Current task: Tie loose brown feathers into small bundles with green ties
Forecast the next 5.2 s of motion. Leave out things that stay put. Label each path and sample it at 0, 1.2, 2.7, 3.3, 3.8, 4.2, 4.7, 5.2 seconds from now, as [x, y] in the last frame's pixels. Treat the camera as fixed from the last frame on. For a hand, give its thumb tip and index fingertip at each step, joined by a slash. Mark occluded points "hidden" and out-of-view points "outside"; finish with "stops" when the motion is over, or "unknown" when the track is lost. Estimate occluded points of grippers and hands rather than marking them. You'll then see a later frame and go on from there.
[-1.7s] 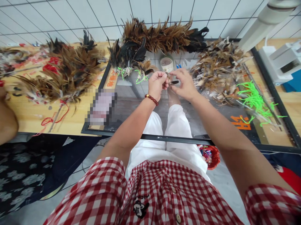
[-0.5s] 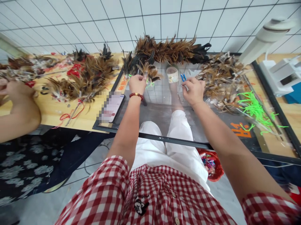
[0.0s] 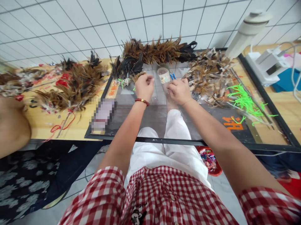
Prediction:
small bunch of brown feathers: hidden [187, 71] [184, 70] [173, 73] [171, 75] [171, 75] [170, 72] [163, 72]
left hand: [153, 79]/[153, 79] [170, 86]/[172, 85] [172, 82]/[174, 83] [172, 80]/[169, 83] [172, 80]/[168, 83] [175, 80]/[171, 84] [173, 80]/[170, 83] [168, 78]/[168, 80]
right hand: [168, 89]/[166, 90] [186, 69]/[187, 68] [174, 78]/[180, 77] [174, 82]/[176, 81] [175, 83]/[178, 83] [171, 71]/[178, 72] [168, 79]/[174, 80] [170, 81]/[172, 79]

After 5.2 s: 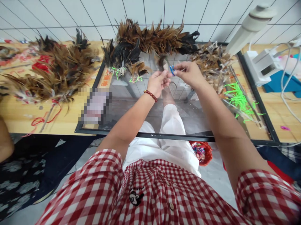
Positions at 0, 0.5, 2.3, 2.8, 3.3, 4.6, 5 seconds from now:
small bunch of brown feathers: [163, 64] [165, 65] [160, 65] [171, 74] [172, 74] [162, 69] [166, 69]
left hand: [168, 70]/[168, 73] [167, 72]/[166, 75] [168, 71]/[168, 74] [177, 82]/[174, 84] [177, 81]/[175, 83] [170, 73]/[170, 76] [172, 75]/[172, 79]
right hand: [170, 74]/[172, 73] [174, 77]/[172, 78] [183, 74]/[176, 76] [175, 80]/[169, 78] [204, 63]/[202, 59] [191, 70]/[186, 72] [172, 73]/[172, 73]

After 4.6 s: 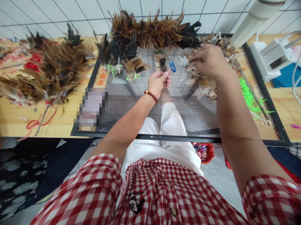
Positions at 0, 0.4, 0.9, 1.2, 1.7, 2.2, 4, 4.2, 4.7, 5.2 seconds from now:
small bunch of brown feathers: [162, 64] [167, 63] [171, 67] [170, 65] [172, 66] [168, 64] [159, 62] [161, 62] [173, 65] [159, 61]
left hand: [171, 68]/[171, 71] [174, 70]/[173, 74] [177, 73]/[174, 77] [176, 72]/[174, 76] [180, 72]/[177, 74] [174, 71]/[174, 73] [171, 68]/[170, 71] [170, 70]/[170, 71] [177, 73]/[174, 77] [170, 66]/[170, 71]
right hand: [194, 64]/[189, 66] [174, 68]/[173, 68] [198, 58]/[194, 58] [191, 70]/[192, 71] [189, 74]/[190, 75] [172, 81]/[176, 76] unknown

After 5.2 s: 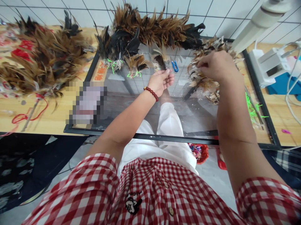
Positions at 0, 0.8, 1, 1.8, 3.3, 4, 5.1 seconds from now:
small bunch of brown feathers: [160, 61] [160, 60] [159, 61] [161, 60] [170, 65] [178, 67] [173, 64]
left hand: [171, 67]/[171, 71] [169, 66]/[169, 68] [168, 63]/[168, 67] [169, 69]/[170, 72] [176, 71]/[174, 74] [181, 78]/[177, 81] [176, 72]/[173, 75]
right hand: [202, 68]/[197, 66] [190, 67]/[187, 63] [185, 76]/[183, 75] [176, 65]/[181, 66] [186, 80]/[180, 81] [196, 70]/[193, 71] [175, 74]/[171, 71]

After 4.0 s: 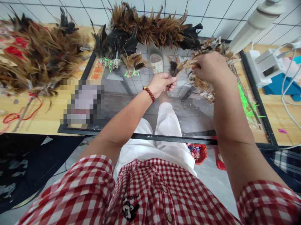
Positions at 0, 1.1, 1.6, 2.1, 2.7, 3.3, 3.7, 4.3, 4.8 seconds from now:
small bunch of brown feathers: [175, 67] [171, 64] [172, 64] [167, 63] [166, 60] [166, 60] [165, 62] [172, 67] [168, 64]
left hand: [179, 77]/[174, 80] [174, 72]/[171, 75] [174, 73]/[171, 76] [175, 70]/[172, 75] [172, 71]/[170, 74] [170, 72]/[170, 74] [172, 71]/[171, 74] [174, 75]/[173, 77] [172, 71]/[170, 72]
right hand: [193, 70]/[190, 71] [172, 73]/[169, 70] [176, 72]/[171, 72] [206, 56]/[202, 55] [195, 75]/[196, 75] [193, 76]/[188, 71] [179, 71]/[176, 76] [174, 72]/[174, 74] [173, 77]/[180, 80]

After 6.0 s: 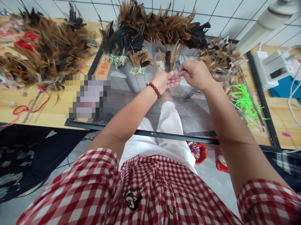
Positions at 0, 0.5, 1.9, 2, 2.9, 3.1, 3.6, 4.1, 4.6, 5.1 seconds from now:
small bunch of brown feathers: [171, 61] [172, 62] [188, 64] [188, 63] [172, 59] [172, 59] [170, 58] [172, 59] [178, 62] [179, 64]
left hand: [175, 69]/[177, 71] [178, 69]/[178, 72] [182, 77]/[184, 79] [182, 75]/[184, 80] [175, 72]/[178, 69] [176, 72]/[179, 70] [177, 71]/[178, 71] [177, 72]/[178, 73] [180, 75]/[180, 77] [179, 76]/[180, 79]
right hand: [178, 73]/[177, 75] [177, 74]/[176, 75] [176, 72]/[182, 73] [175, 71]/[183, 72] [205, 70]/[199, 69] [200, 67]/[194, 64] [196, 56]/[202, 58] [183, 68]/[191, 72] [180, 70]/[187, 70] [202, 57]/[206, 59]

